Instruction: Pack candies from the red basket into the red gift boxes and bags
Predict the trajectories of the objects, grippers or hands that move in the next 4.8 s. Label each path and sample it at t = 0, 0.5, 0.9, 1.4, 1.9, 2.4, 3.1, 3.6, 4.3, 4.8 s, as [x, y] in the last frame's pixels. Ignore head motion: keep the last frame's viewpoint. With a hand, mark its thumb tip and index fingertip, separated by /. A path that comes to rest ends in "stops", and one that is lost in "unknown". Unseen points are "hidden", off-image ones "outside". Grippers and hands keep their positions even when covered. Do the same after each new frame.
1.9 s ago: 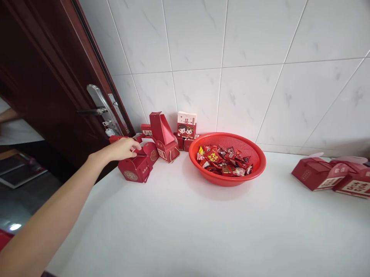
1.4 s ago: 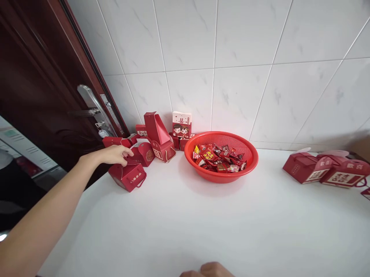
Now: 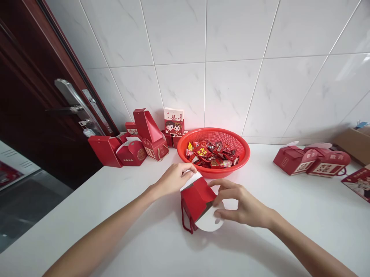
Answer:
red gift box with cord handles and white interior: [199, 202] [198, 208] [195, 208] [199, 211] [200, 205] [203, 199] [206, 255] [190, 230] [210, 202] [201, 204]
left hand: [195, 172]/[196, 176] [198, 185]/[196, 178] [180, 204]/[198, 178] [177, 226]/[197, 186] [186, 218]/[195, 177] [192, 208]/[196, 178] [209, 194]/[206, 205] [194, 170]/[192, 180] [186, 187]/[185, 189] [198, 195]/[201, 199]
right hand: [214, 212]/[216, 211] [212, 217]/[201, 215] [213, 222]/[196, 208] [220, 221]/[219, 200] [217, 219]/[223, 202] [217, 210]/[219, 195] [217, 196]/[210, 201] [218, 202]/[220, 202] [233, 203]/[222, 209] [209, 229]/[209, 234]

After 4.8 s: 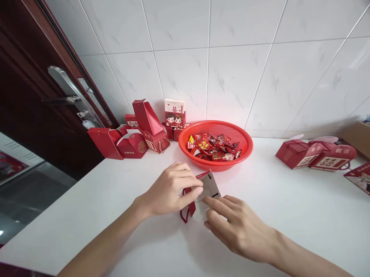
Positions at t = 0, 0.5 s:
left hand: [199, 187]/[202, 191] [193, 187]/[200, 173]
right hand: [211, 220]/[211, 225] [224, 195]/[221, 191]

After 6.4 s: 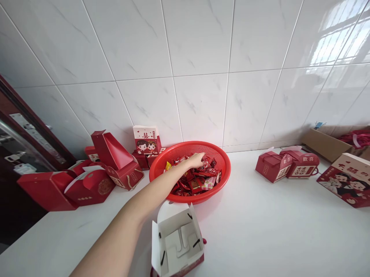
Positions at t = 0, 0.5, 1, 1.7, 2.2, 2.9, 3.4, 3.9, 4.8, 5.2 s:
bunch of red-and-white wrapped candies: [206, 161] [204, 154] [195, 151] [190, 154] [183, 159] [186, 158] [186, 159] [186, 159] [184, 162] [192, 158]
left hand: [204, 165]/[206, 157] [205, 153]/[203, 153] [193, 153]/[189, 141] [192, 161]/[187, 148] [192, 162]/[191, 151] [191, 162]/[189, 158] [189, 159]/[191, 160] [187, 158]/[189, 161] [182, 154]/[184, 158] [185, 162]/[186, 162]

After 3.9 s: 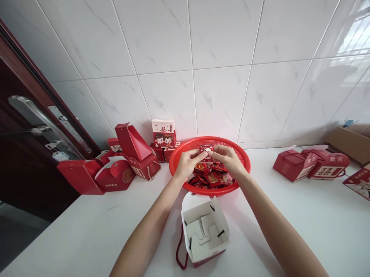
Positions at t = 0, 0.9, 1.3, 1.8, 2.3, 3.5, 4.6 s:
bunch of red-and-white wrapped candies: [207, 152] [206, 156] [213, 152] [216, 164] [214, 163] [209, 163] [210, 162]
left hand: [209, 152]/[209, 154] [204, 148]/[203, 151] [204, 156]/[204, 156] [196, 174]/[200, 173] [199, 164]/[202, 167] [200, 165]/[204, 160] [205, 158]/[204, 157]
right hand: [207, 151]/[212, 156] [203, 157]/[206, 159] [211, 151]/[215, 155] [215, 168]/[216, 170] [214, 165]/[215, 167] [211, 160]/[217, 163] [214, 162]/[214, 161]

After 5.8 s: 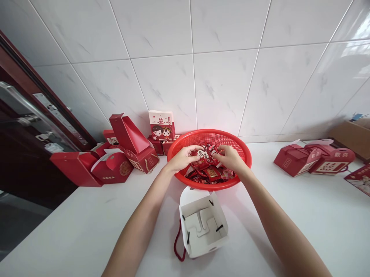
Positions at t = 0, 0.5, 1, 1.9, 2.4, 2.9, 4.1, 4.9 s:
bunch of red-and-white wrapped candies: [209, 154] [208, 155] [215, 155] [217, 153] [215, 153] [210, 154] [215, 153] [212, 150]
left hand: [204, 158]/[206, 149] [205, 158]/[204, 149] [198, 167]/[204, 160] [199, 149]/[199, 150] [199, 147]/[198, 148] [203, 149]/[203, 148] [198, 179]/[202, 180] [202, 139]/[203, 141]
right hand: [212, 154]/[214, 155] [212, 152]/[211, 151] [215, 149]/[220, 148] [217, 150]/[214, 146] [213, 153]/[211, 148] [211, 151]/[209, 148] [213, 153]/[212, 146] [207, 154]/[209, 143]

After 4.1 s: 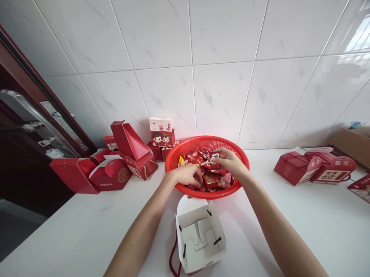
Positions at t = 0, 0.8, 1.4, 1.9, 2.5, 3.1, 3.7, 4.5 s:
bunch of red-and-white wrapped candies: [214, 160] [211, 157] [210, 151] [210, 156] [213, 151] [217, 152] stops
left hand: [197, 187]/[201, 188] [201, 147]/[202, 148] [207, 152]/[207, 152] [209, 157]/[208, 151] [182, 161]/[188, 159] [190, 171]/[187, 169] [189, 175]/[187, 171] [202, 156]/[199, 153]
right hand: [212, 161]/[211, 153] [206, 162]/[208, 151] [209, 154]/[209, 148] [205, 154]/[211, 152] [209, 149]/[212, 148] stops

